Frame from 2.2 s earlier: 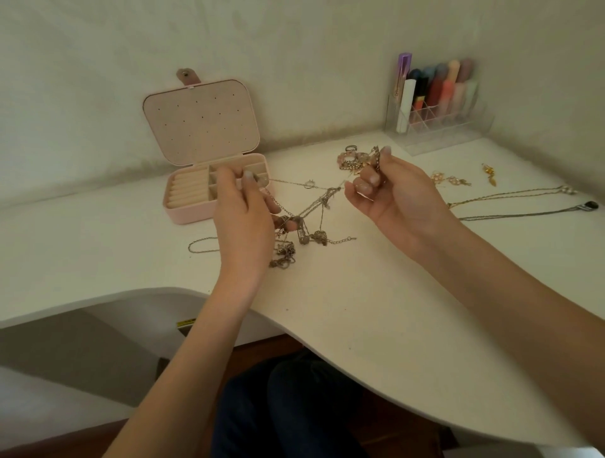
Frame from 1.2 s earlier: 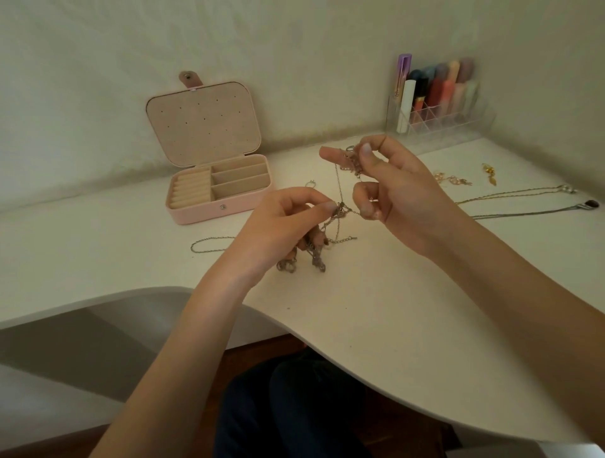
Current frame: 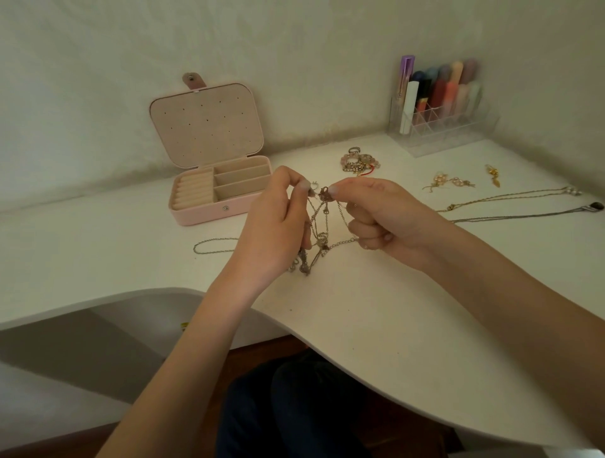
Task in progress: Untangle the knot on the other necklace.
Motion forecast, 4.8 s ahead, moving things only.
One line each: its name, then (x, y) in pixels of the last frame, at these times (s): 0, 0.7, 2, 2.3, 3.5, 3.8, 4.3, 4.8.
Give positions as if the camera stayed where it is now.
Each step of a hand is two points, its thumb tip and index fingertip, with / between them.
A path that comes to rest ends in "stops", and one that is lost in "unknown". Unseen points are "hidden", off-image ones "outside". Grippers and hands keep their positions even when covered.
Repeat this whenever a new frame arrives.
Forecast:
tangled bunch of silver chains: (308, 252) (311, 254) (298, 261) (307, 270) (301, 264) (301, 267) (288, 254) (274, 258)
silver chain necklace with pendant: hidden hidden hidden hidden (345, 203) (336, 202) (329, 227) (362, 191)
left hand: (304, 180)/(310, 193) (303, 179)/(308, 196) (303, 179)/(301, 187) (321, 181)/(320, 192) (326, 182)/(314, 219) (293, 169)/(316, 203) (263, 170)/(284, 196) (268, 198)/(256, 209)
right hand: (327, 192)/(333, 202) (330, 187)/(333, 196) (339, 169)/(356, 199) (323, 196)/(319, 203) (362, 169)/(368, 182) (341, 167)/(368, 185) (322, 209)/(319, 220) (360, 166)/(372, 180)

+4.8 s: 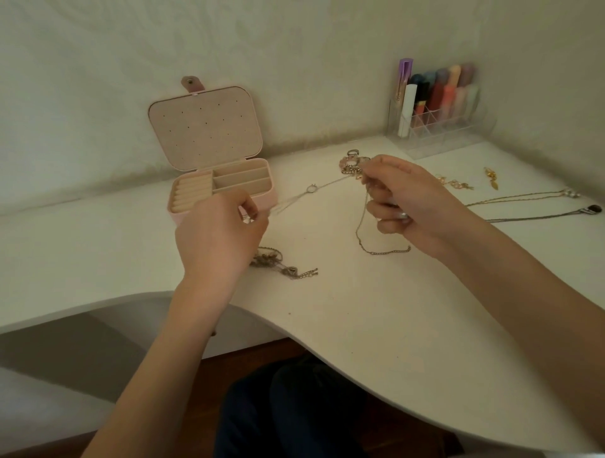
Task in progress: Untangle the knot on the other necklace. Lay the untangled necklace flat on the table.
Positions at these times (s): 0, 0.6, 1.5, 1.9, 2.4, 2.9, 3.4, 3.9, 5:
tangled bunch of silver chains: (272, 262) (249, 261) stops
silver chain necklace with pendant: (361, 194) (382, 191) (362, 218) (337, 182) (332, 218) (335, 187) (469, 199) (495, 239) (485, 230)
left hand: (266, 201)/(255, 212) (256, 214)/(251, 224) (290, 211)/(292, 182) (314, 194)/(332, 204) (246, 210)/(262, 204) (338, 164)/(355, 166) (390, 232)/(411, 237) (422, 236)/(407, 244) (316, 237)/(327, 216)
right hand: (359, 169)/(370, 184) (370, 152)/(371, 170) (349, 158)/(327, 155) (378, 95)/(369, 82) (395, 99)/(392, 93) (340, 140)/(334, 131) (561, 163)/(566, 155) outside outside

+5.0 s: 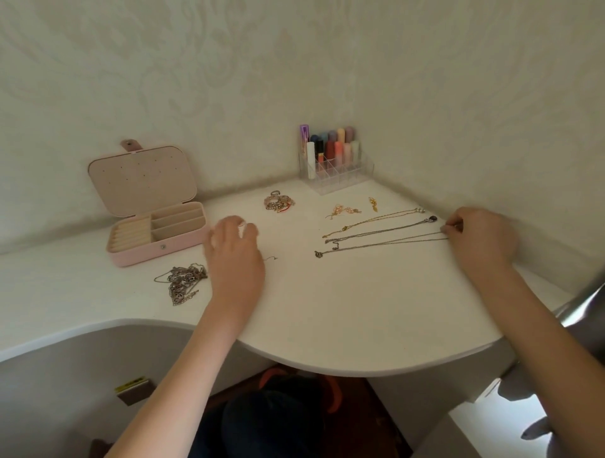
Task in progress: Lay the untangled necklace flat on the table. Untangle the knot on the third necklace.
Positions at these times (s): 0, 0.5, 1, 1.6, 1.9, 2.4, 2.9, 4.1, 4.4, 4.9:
tangled bunch of silver chains: (183, 281) (183, 281) (183, 281) (183, 281) (185, 278) (186, 273) (167, 249) (191, 263) (193, 266) (204, 270)
left hand: (244, 259)/(253, 241) (311, 263)/(321, 261) (352, 245)/(340, 219) (304, 228)/(294, 198) (222, 262)/(213, 246) (195, 241)/(188, 242) (160, 234)/(152, 223) (188, 251)/(196, 248) (185, 262)/(180, 250) (192, 243)/(189, 234)
right hand: (448, 225)/(449, 225) (452, 222)/(455, 225) (400, 224)/(413, 199) (401, 206)/(399, 193) (304, 215)/(301, 221) (197, 262)/(195, 249) (179, 267)/(185, 246) (228, 217)/(225, 205) (231, 212)/(228, 196) (222, 216)/(217, 201)

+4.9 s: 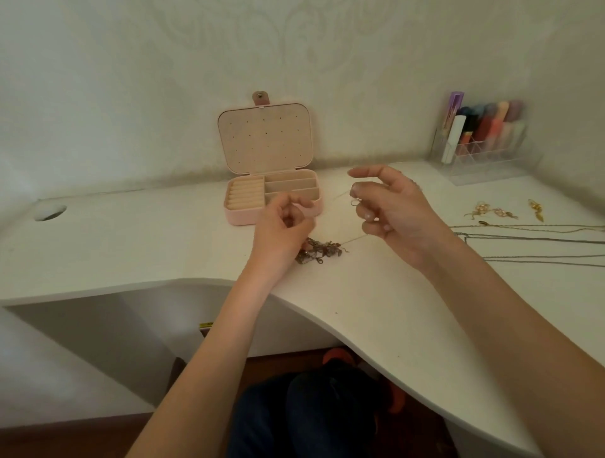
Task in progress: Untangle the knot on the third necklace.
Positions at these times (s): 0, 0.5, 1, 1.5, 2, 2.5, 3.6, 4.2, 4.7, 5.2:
tangled bunch of silver chains: (318, 250) (303, 248) (303, 248) (311, 241) (311, 233) (281, 237) (276, 244) stops
thin silver chain necklace: (346, 195) (374, 179) (328, 192) (346, 197) (365, 181) (381, 200) (357, 237) (353, 241) (331, 230) (328, 202)
left hand: (307, 217)/(309, 206) (274, 191)/(287, 207) (326, 142)/(306, 175) (327, 223)/(334, 207) (321, 205)/(329, 218) (261, 180)/(275, 194) (350, 235)/(349, 230) (354, 212)/(351, 214) (328, 175)/(324, 177) (278, 130)/(277, 131)
right hand: (351, 194)/(351, 175) (390, 162)/(394, 150) (325, 214)/(303, 202) (343, 179)/(329, 183) (368, 164)/(357, 165) (374, 169)/(359, 174) (357, 208)/(332, 211) (351, 211)/(333, 213) (321, 231)/(321, 231) (343, 229)/(336, 227)

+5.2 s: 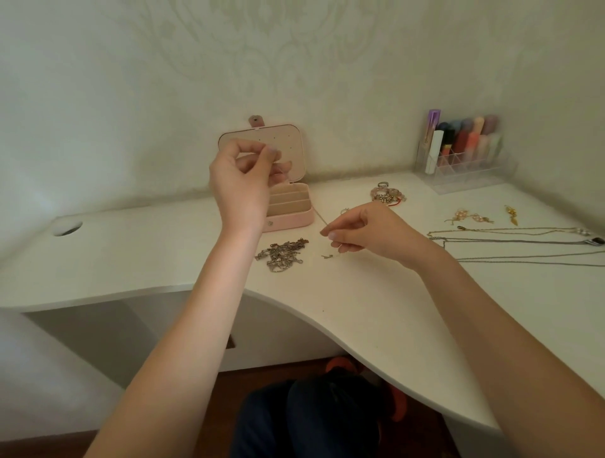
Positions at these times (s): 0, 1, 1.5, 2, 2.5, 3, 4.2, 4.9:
tangled bunch of silver chains: (283, 254) (283, 254) (283, 254) (283, 254) (283, 254) (283, 254) (283, 254) (279, 240)
thin silver chain necklace: (315, 212) (375, 241) (420, 217) (499, 245) (521, 267) (521, 276) (532, 280) (532, 280)
left hand: (268, 151)/(266, 152) (385, 184)/(373, 184) (431, 232)/(431, 216) (486, 273)/(486, 271) (510, 311)/(514, 295) (473, 281)/(478, 284) (308, 249)/(319, 234) (281, 209)/(283, 216)
right hand: (330, 235)/(324, 234) (381, 191)/(380, 190) (501, 167)/(499, 167) (602, 210)/outside outside outside (410, 229)/(400, 224) (302, 215)/(298, 214)

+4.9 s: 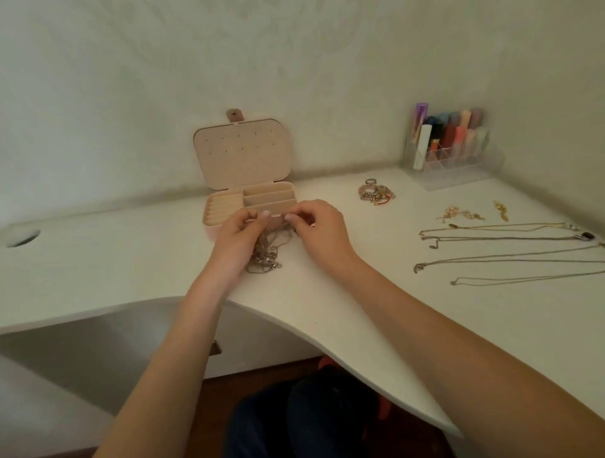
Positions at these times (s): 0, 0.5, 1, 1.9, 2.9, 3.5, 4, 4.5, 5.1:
tangled bunch of silver chains: (265, 249) (272, 248) (273, 249) (269, 247) (258, 248) (260, 250) (261, 257) (286, 248) (293, 239)
left hand: (265, 211)/(267, 219) (254, 209)/(256, 215) (261, 212)/(261, 216) (261, 212)/(267, 218) (252, 213)/(259, 216) (251, 214)/(252, 213) (261, 216)/(262, 218) (279, 222)/(271, 222) (252, 216)/(254, 219)
right hand: (288, 216)/(284, 216) (269, 223)/(271, 227) (274, 219)/(275, 227) (291, 203)/(288, 213) (294, 199)/(300, 201) (301, 225)/(299, 230) (259, 242)/(264, 249) (284, 219)/(281, 224) (314, 221)/(302, 217)

